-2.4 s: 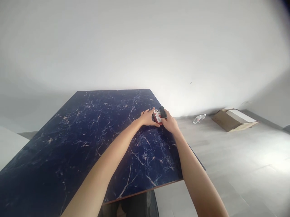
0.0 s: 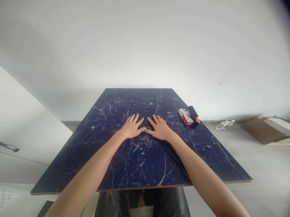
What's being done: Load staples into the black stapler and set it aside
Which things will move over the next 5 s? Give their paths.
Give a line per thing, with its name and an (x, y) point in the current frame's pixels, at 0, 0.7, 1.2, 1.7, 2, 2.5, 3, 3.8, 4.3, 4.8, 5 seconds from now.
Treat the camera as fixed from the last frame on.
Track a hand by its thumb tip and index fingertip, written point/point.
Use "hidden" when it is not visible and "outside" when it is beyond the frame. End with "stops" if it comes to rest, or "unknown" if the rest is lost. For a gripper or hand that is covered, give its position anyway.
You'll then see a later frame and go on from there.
black stapler with orange button: (193, 115) (193, 115) (191, 110) (163, 113) (146, 115) (110, 118) (111, 117) (119, 117) (116, 114) stops
red and white staple box: (187, 120) (187, 120) (184, 117) (157, 121) (141, 123) (120, 122) (101, 122) hidden hidden hidden hidden
small white printed box: (183, 112) (183, 112) (181, 110) (154, 113) (139, 114) (108, 112) stops
left hand: (146, 128)/(144, 117) (146, 128)/(144, 117) (144, 125)/(143, 117) (143, 122)/(144, 115) (141, 132)/(142, 115) (106, 117)/(110, 115) (108, 126)/(109, 119) (114, 120)/(121, 117) (111, 118)/(113, 111) (113, 118)/(111, 108) (113, 119)/(112, 108)
right hand: (146, 129)/(149, 117) (156, 117)/(161, 106) (189, 115)/(192, 113) (162, 117)/(163, 112) (144, 120)/(145, 115) (110, 114)/(115, 112) (120, 109)/(118, 109) (131, 104)/(125, 106) (123, 109)/(119, 112) (120, 117)/(115, 114) (120, 118)/(115, 115)

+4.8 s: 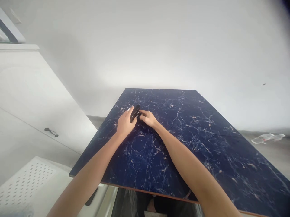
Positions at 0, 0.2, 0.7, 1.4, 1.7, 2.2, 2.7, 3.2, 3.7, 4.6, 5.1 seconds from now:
left hand: (136, 118)/(134, 107) (135, 118)/(135, 108) (129, 115)/(131, 111) (123, 115)/(122, 111) (121, 111)/(120, 114) (149, 126)/(151, 127) (158, 126)/(155, 121) (167, 133)/(167, 123) (168, 134)/(166, 120) (167, 136)/(168, 126) (169, 137)/(167, 125)
right hand: (142, 117)/(136, 113) (141, 117)/(136, 114) (138, 118)/(139, 116) (141, 118)/(137, 116) (150, 113)/(149, 115) (159, 122)/(154, 122) (167, 127)/(162, 128) (167, 144)/(166, 121) (171, 143)/(171, 120) (172, 141)/(171, 126) (171, 140)/(169, 126)

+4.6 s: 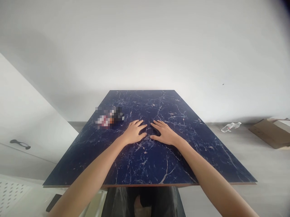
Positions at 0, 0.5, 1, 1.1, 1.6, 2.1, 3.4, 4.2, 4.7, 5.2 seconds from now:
black stapler with orange button: (116, 118) (116, 118) (116, 118) (116, 117) (116, 114) (141, 127) (143, 125) (143, 130) stops
small white printed box: (112, 113) (112, 113) (112, 113) (114, 114) (127, 117) (142, 122) stops
silver strip of staples: hidden hidden hidden hidden (122, 119) (145, 135) (144, 136) (160, 123) (157, 128) (156, 131)
left hand: (147, 133)/(148, 123) (148, 134)/(147, 123) (137, 119)/(136, 109) (121, 110)/(117, 104) (118, 116)/(118, 113) (140, 131)/(143, 125) (141, 127)/(144, 122) (127, 116)/(130, 116) (136, 120)/(138, 120) (135, 120)/(137, 121)
right hand: (150, 137)/(151, 123) (150, 136)/(149, 124) (152, 133)/(150, 124) (153, 132)/(151, 124) (155, 131)/(152, 128) (154, 131)/(151, 126) (147, 136)/(145, 135) (160, 124)/(157, 121) (155, 129)/(153, 128) (154, 132)/(152, 131)

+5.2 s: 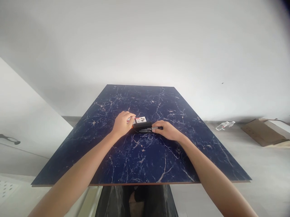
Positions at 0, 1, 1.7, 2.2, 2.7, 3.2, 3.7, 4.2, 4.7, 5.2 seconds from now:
black stapler with orange button: (142, 127) (143, 127) (143, 126) (143, 126) (142, 125) (143, 132) (143, 132) (143, 132) (148, 133) (147, 132)
red and white staple box: (130, 119) (130, 119) (130, 119) (130, 119) (130, 119) (130, 121) (134, 128) (134, 132) (139, 136) (139, 136)
left hand: (133, 117)/(136, 117) (143, 128)/(145, 122) (145, 130)/(146, 123) (145, 129)/(145, 122) (136, 130)/(138, 126) (130, 120)/(130, 114) (133, 129)/(136, 121) (133, 137)/(139, 121) (142, 145)/(145, 125) (138, 123)/(141, 125)
right hand: (153, 130)/(150, 128) (159, 133)/(162, 135) (152, 135)/(153, 135) (153, 135)/(152, 135) (159, 131)/(157, 132) (159, 131)/(157, 130) (157, 131)/(158, 131) (157, 131)/(158, 131) (154, 137)/(154, 136) (154, 135)/(153, 136)

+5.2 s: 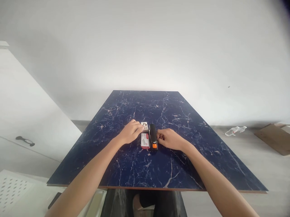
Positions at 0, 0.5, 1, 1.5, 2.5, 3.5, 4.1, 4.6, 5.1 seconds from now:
black stapler with orange button: (153, 137) (153, 137) (153, 137) (153, 137) (154, 136) (202, 117) (202, 114) (203, 120) (203, 120)
red and white staple box: (145, 140) (145, 140) (145, 140) (145, 140) (147, 141) (196, 121) (196, 125) stops
small white printed box: (144, 126) (146, 129) (146, 128) (146, 128) (147, 129) (194, 116) (190, 117) stops
left hand: (144, 127)/(147, 129) (142, 145)/(149, 126) (143, 141)/(151, 126) (142, 145)/(149, 125) (146, 154)/(149, 124) (198, 130)/(193, 110) (157, 129)/(158, 123) (145, 129)/(138, 134) (144, 128)/(134, 132)
right hand: (160, 139)/(159, 140) (160, 137)/(160, 139) (160, 137)/(159, 139) (160, 136)/(159, 138) (159, 133)/(161, 141) (202, 118)/(204, 121) (208, 111)/(206, 113) (173, 126)/(180, 128) (172, 127)/(179, 129)

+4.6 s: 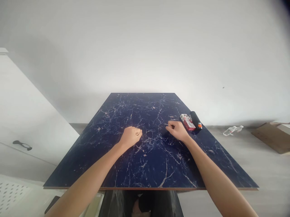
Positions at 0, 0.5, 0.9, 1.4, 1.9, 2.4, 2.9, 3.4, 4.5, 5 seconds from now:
black stapler with orange button: (196, 121) (196, 121) (196, 121) (196, 121) (196, 121) (196, 121) (196, 121) (196, 121) (158, 119) (141, 121)
red and white staple box: (189, 125) (189, 125) (189, 125) (189, 125) (189, 125) (189, 125) (189, 125) (189, 125) (153, 127) (136, 128)
small white printed box: (185, 118) (185, 118) (185, 118) (185, 118) (185, 118) (185, 118) (185, 118) (185, 118) (150, 119) (136, 120)
left hand: (141, 131)/(133, 136) (139, 130)/(130, 134) (140, 132)/(131, 135) (140, 132)/(131, 135) (141, 133)/(131, 136) (142, 134)/(132, 137) (145, 136)/(146, 129) (147, 139)/(150, 131) (144, 133)/(141, 121) (138, 133)/(138, 123)
right hand: (168, 127)/(174, 129) (167, 128)/(173, 130) (166, 129)/(172, 132) (165, 129)/(172, 132) (163, 130)/(170, 133) (162, 130)/(169, 133) (159, 133)/(159, 128) (159, 131)/(156, 122) (158, 125)/(159, 119) (140, 127)/(141, 121)

